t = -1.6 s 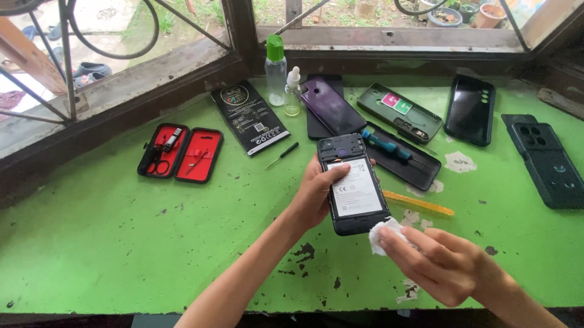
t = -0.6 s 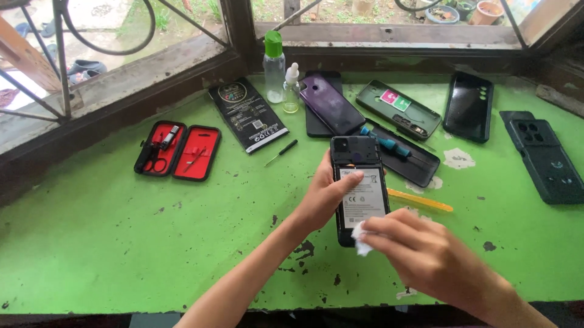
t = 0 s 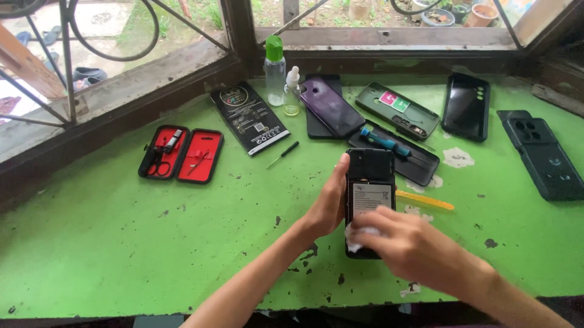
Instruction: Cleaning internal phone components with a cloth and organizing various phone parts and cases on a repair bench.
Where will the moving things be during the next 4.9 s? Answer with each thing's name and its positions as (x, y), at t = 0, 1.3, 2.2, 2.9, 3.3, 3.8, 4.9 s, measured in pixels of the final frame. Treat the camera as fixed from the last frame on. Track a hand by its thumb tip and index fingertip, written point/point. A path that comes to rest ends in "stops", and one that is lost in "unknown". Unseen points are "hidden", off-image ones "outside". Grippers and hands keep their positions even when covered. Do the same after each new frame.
black phone with exposed battery: (370, 202) (372, 207) (370, 212) (364, 205) (363, 211) (370, 224) (367, 225)
crumpled white tissue: (358, 237) (349, 252) (369, 201) (386, 245) (393, 239) (407, 214) (405, 192)
left hand: (347, 156)/(385, 175) (333, 152)/(363, 145) (348, 159)/(370, 189) (363, 173)/(364, 163) (368, 181)/(368, 169) (378, 193)/(377, 158) (398, 231)/(391, 168)
right hand: (382, 232)/(352, 238) (358, 245)/(350, 253) (379, 206)/(364, 205) (400, 257)/(388, 247) (403, 248)/(396, 244) (413, 221)/(404, 211) (416, 194)/(405, 188)

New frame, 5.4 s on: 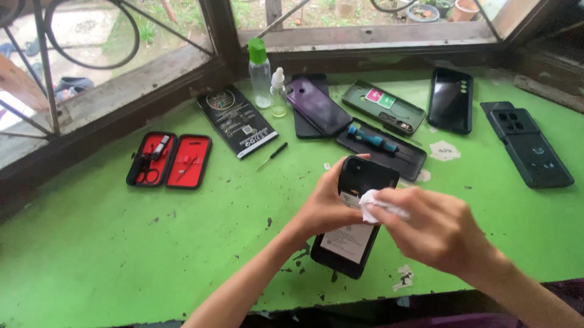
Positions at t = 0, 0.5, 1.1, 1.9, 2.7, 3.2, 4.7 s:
crumpled white tissue: (372, 206) (380, 168) (391, 194) (386, 195) (359, 196) (356, 199) (348, 151)
left hand: (380, 219)/(372, 160) (380, 221)/(374, 166) (381, 220)/(373, 163) (382, 220)/(374, 165) (382, 225)/(375, 170) (382, 227)/(377, 175) (383, 220)/(371, 173)
right hand: (380, 210)/(371, 207) (390, 172)/(380, 164) (396, 205)/(383, 194) (395, 201)/(377, 192) (366, 206)/(360, 199) (361, 210)/(354, 203) (368, 152)/(353, 159)

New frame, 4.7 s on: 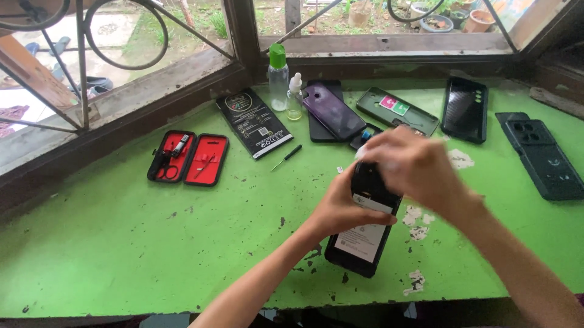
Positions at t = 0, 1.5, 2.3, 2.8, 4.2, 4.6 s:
black phone with exposed battery: (367, 217) (312, 174) (315, 169) (315, 171) (301, 177) (310, 173)
crumpled white tissue: (363, 155) (469, 133) (499, 141) stops
blue-handled screwdriver: (367, 136) (367, 136) (386, 147) (401, 160) (435, 147) (455, 146)
purple phone back cover with black inside: (364, 140) (364, 140) (364, 140) (364, 140) (391, 159) (400, 151)
left hand: (396, 224)/(385, 177) (274, 145)/(292, 137) (274, 141)/(298, 133) (277, 141)/(300, 135) (256, 150)/(277, 146) (268, 144)/(285, 143)
right hand: (382, 157)/(367, 163) (438, 149)/(440, 149) (394, 157)/(399, 140) (399, 166)/(408, 152) (424, 165)/(429, 149) (433, 162)/(441, 151)

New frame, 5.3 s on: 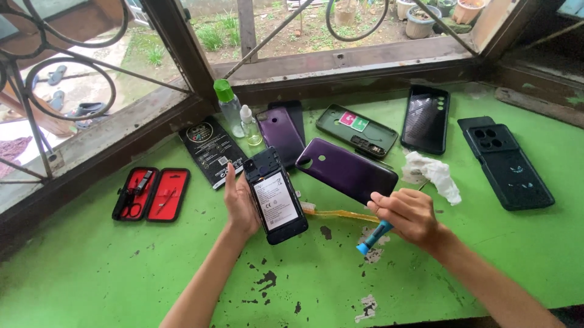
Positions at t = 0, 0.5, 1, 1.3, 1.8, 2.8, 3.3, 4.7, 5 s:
black phone with exposed battery: (275, 196) (276, 195) (276, 196) (276, 196) (276, 196) (287, 192) (288, 192) (283, 187) (283, 188)
blue-handled screwdriver: (378, 233) (379, 241) (381, 241) (377, 230) (410, 177) (348, 178) (325, 185) (234, 227) (234, 227)
purple phone back cover with black inside: (348, 171) (341, 178) (343, 174) (346, 169) (351, 164) (329, 180) (323, 186) stops
left hand: (226, 175)/(247, 171) (229, 175)/(247, 171) (227, 172)/(249, 167) (226, 174)/(246, 169) (230, 168)/(264, 161) (236, 174)/(257, 165) (236, 174)/(256, 165) (229, 167)/(239, 159) (230, 166)/(239, 159)
right hand: (374, 213)/(373, 213) (375, 210)/(380, 218) (378, 213)/(383, 217) (377, 204)/(381, 210) (394, 167)/(412, 184) (372, 178)/(371, 165) (350, 182)/(350, 171) (270, 147)/(291, 97) (267, 151)/(301, 98)

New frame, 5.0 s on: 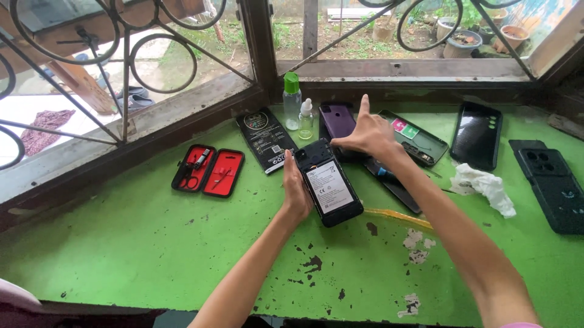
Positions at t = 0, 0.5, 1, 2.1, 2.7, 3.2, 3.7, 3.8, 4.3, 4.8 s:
black phone with exposed battery: (328, 183) (333, 183) (330, 182) (327, 179) (312, 182) (311, 198) (300, 207) (300, 207) (312, 208) (317, 210)
purple phone back cover with black inside: (340, 126) (343, 158) (330, 167) (328, 170) (395, 162) (412, 168) (415, 172) (413, 173) (408, 177) (402, 177)
left hand: (285, 155)/(287, 151) (290, 154)/(322, 147) (300, 156)/(318, 148) (310, 158)/(309, 150) (303, 154)/(300, 151) (305, 160)/(306, 158) (293, 175)/(299, 180) (295, 174)/(299, 181) (342, 192)/(304, 180) (341, 201)/(300, 189)
right hand: (327, 143)/(366, 99) (339, 189)/(365, 132) (330, 198)/(350, 136) (331, 200)/(348, 142) (426, 153)/(387, 165) (446, 166)/(405, 169) (424, 187)/(419, 179) (424, 189)/(418, 179) (419, 192)/(416, 185) (413, 193)/(408, 186)

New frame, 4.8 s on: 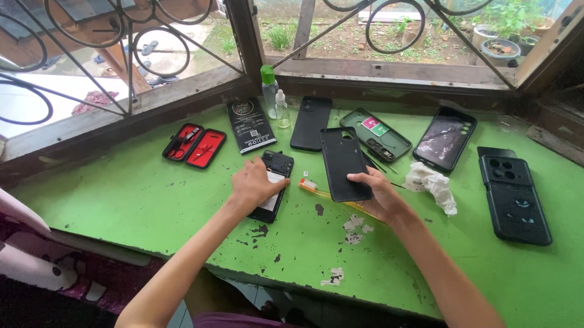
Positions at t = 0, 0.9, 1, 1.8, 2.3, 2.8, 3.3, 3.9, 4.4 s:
purple phone back cover with black inside: (346, 165) (345, 167) (346, 167) (343, 167) (338, 167) (314, 153) (305, 148) (305, 146) (303, 137)
left hand: (291, 181)/(261, 168) (300, 183)/(267, 170) (300, 183)/(268, 171) (303, 184)/(271, 173) (303, 156)/(277, 143) (300, 140)/(304, 133) (289, 136)/(296, 128) (288, 133)/(293, 126) (285, 129)/(288, 117)
right hand: (348, 178)/(347, 172) (344, 179)/(343, 170) (344, 179)/(343, 171) (338, 179)/(340, 172) (332, 179)/(333, 170) (349, 117)/(338, 121) (276, 102)/(284, 89) (276, 97)/(278, 92) (273, 95)/(277, 90)

